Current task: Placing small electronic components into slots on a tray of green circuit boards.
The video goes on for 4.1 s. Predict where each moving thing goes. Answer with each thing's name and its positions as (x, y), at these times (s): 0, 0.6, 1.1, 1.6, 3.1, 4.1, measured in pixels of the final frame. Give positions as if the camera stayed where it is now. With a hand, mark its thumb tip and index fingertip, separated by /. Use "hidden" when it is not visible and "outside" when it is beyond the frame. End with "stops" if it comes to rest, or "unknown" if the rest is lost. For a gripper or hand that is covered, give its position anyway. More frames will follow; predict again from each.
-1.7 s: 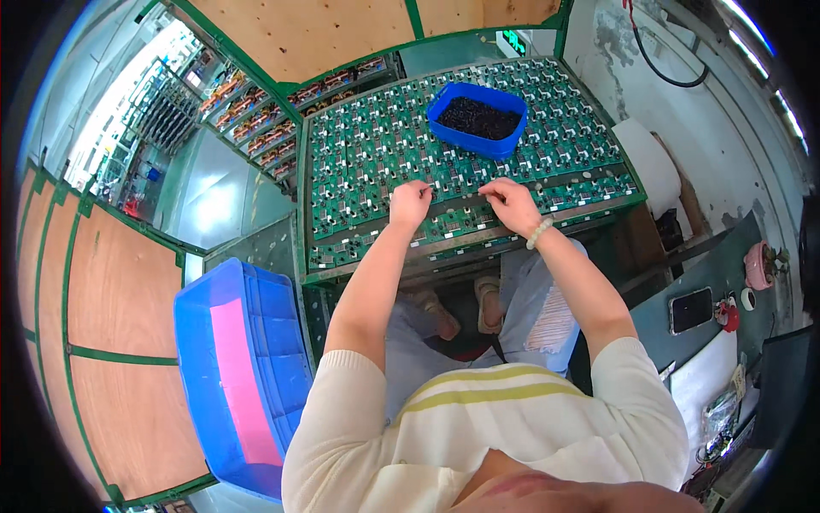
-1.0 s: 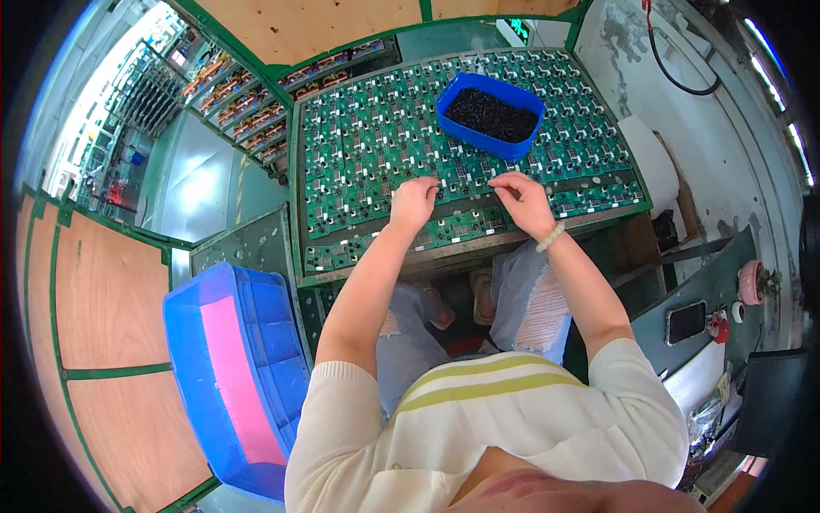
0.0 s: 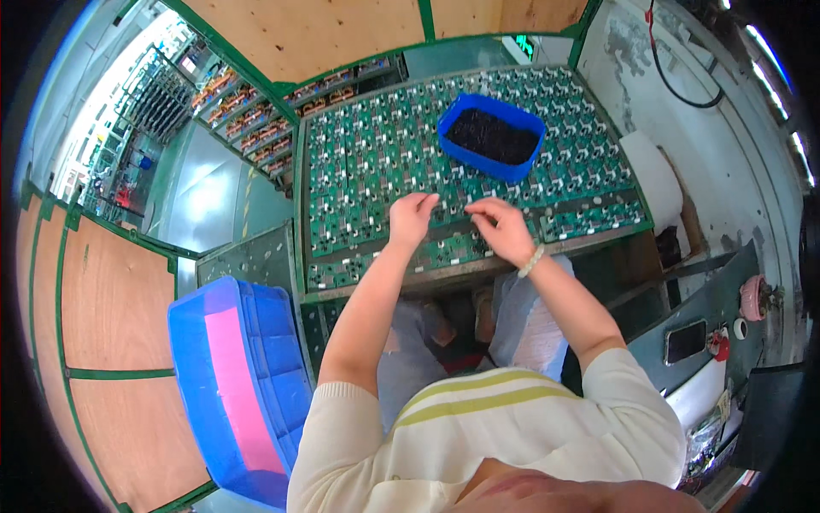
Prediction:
left hand: (437, 201)/(433, 200) (451, 231)/(463, 226) (446, 198)/(451, 202) (445, 185)/(442, 192) (453, 195)/(447, 194) (433, 174)/(440, 181)
right hand: (478, 217)/(472, 210) (464, 243)/(460, 235) (483, 190)/(479, 185) (481, 193)/(480, 190) (481, 192)/(480, 192) (478, 190)/(474, 187)

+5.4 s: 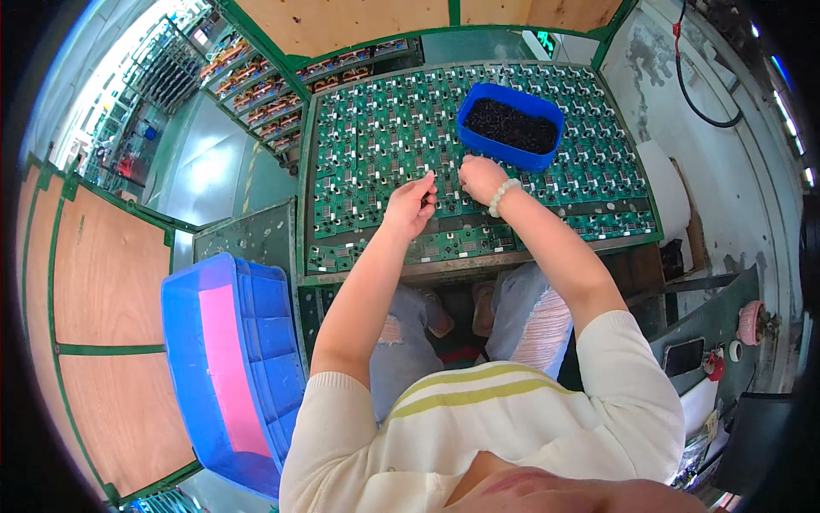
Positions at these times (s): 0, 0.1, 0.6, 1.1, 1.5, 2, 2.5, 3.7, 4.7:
left hand: (430, 173)/(431, 183) (433, 175)/(434, 186) (416, 178)/(423, 176) (382, 165)/(384, 165) (392, 170)/(385, 171) (399, 180)/(394, 179) (387, 160)/(398, 156) (385, 169)/(379, 167) (363, 157)/(371, 156)
right hand: (470, 183)/(472, 180) (466, 183)/(467, 178) (449, 166)/(447, 160) (430, 173)/(431, 173) (434, 171)/(433, 172) (435, 170)/(434, 171) (405, 161)/(406, 160) (418, 165)/(419, 163) (405, 163)/(406, 157)

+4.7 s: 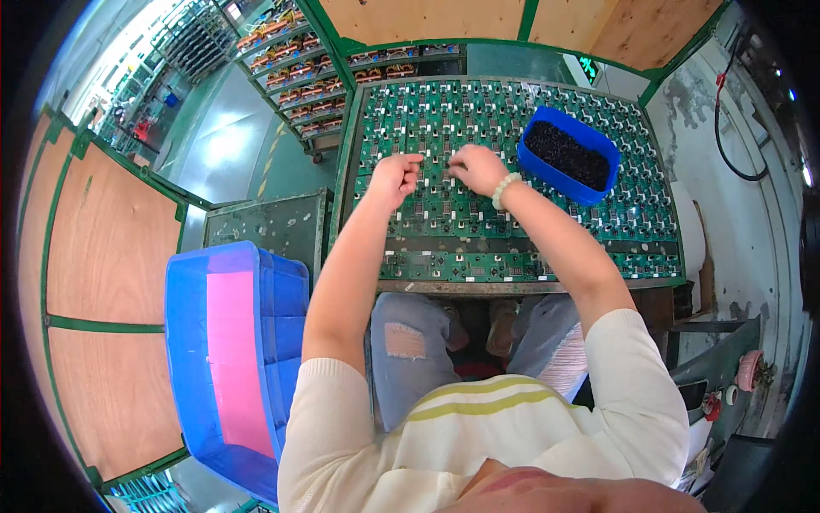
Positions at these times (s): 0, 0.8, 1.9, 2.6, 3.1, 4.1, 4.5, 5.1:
left hand: (414, 159)/(421, 158) (400, 161)/(407, 167) (420, 187)/(416, 182) (421, 191)/(426, 183) (460, 225)/(467, 233) (381, 176)/(378, 177) (391, 186)/(387, 185) (387, 184)/(391, 179)
right hand: (458, 172)/(459, 166) (461, 179)/(461, 179) (457, 181)/(454, 182) (446, 188)/(445, 182) (467, 232)/(467, 229) (479, 184)/(477, 184) (477, 181)/(476, 183) (462, 183)/(460, 182)

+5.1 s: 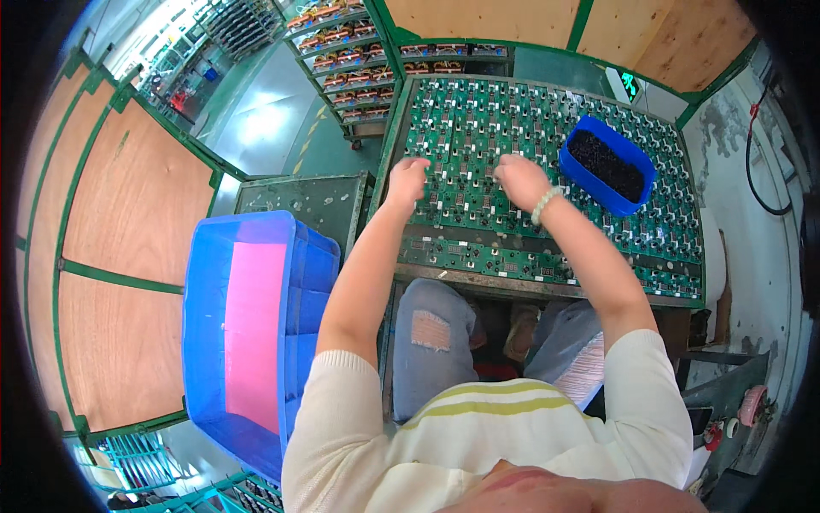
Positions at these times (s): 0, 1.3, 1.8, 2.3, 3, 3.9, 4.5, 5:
left hand: (431, 171)/(434, 167) (404, 162)/(403, 162) (419, 159)/(424, 164) (394, 155)/(399, 148) (408, 165)/(405, 162) (409, 170)/(405, 167) (410, 147)/(412, 144) (393, 153)/(395, 153)
right hand: (504, 179)/(501, 178) (462, 164)/(462, 166) (423, 163)/(423, 158) (440, 149)/(440, 146) (435, 169)/(436, 164) (435, 165)/(435, 164) (414, 152)/(411, 151) (448, 176)/(444, 172)

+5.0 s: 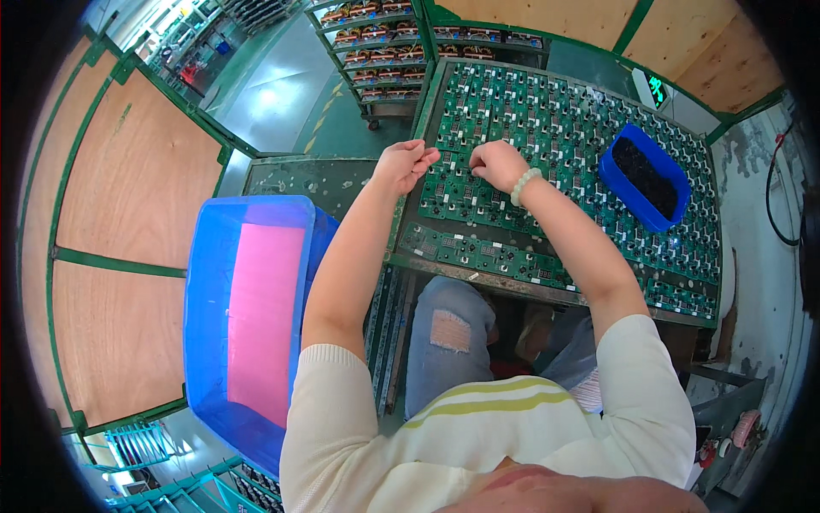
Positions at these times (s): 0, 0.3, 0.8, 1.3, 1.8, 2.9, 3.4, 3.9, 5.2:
left hand: (424, 141)/(424, 142) (428, 144)/(432, 150) (442, 153)/(436, 156) (443, 169)/(440, 164) (442, 168)/(440, 161) (404, 151)/(412, 151) (452, 226)/(450, 209) (478, 254)/(489, 250) (598, 291)/(604, 292)
right hand: (481, 171)/(477, 167) (484, 171)/(481, 170) (483, 166)/(481, 167) (484, 168)/(482, 169) (482, 167)/(480, 168) (622, 183)/(638, 169) (644, 171)/(646, 171) (681, 158)/(673, 162) (577, 293)/(571, 279)

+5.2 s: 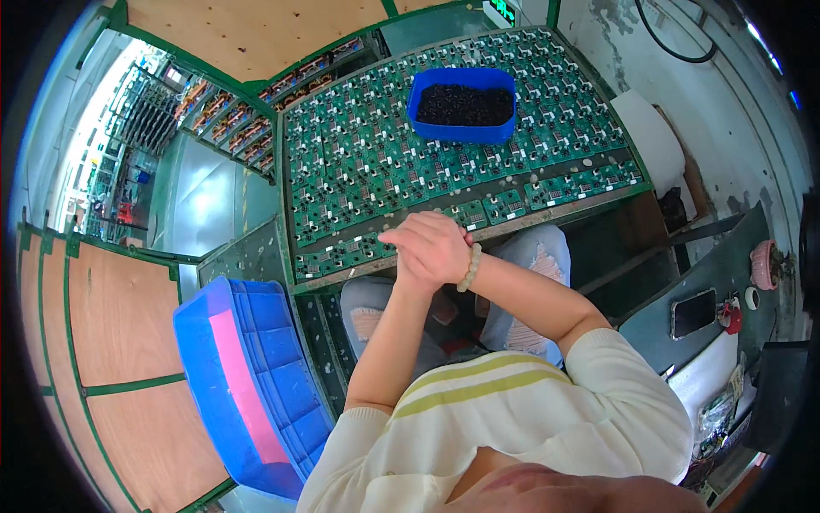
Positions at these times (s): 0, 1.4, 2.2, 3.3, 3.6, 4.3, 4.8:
handful of small black electronic components: hidden (418, 226) (423, 208) (422, 206) (417, 202) (408, 207) (405, 208)
left hand: (448, 230)/(463, 227) (421, 198)/(431, 195) (423, 180)/(438, 182) (423, 176)/(428, 183) (417, 173)/(424, 181) (411, 177)/(416, 180) (407, 176)/(411, 185)
right hand: (396, 246)/(382, 238) (480, 167)/(476, 167) (460, 166)/(460, 160) (440, 184)/(438, 177) (441, 171)/(441, 166) (455, 173)/(455, 173) (456, 173)/(452, 171)

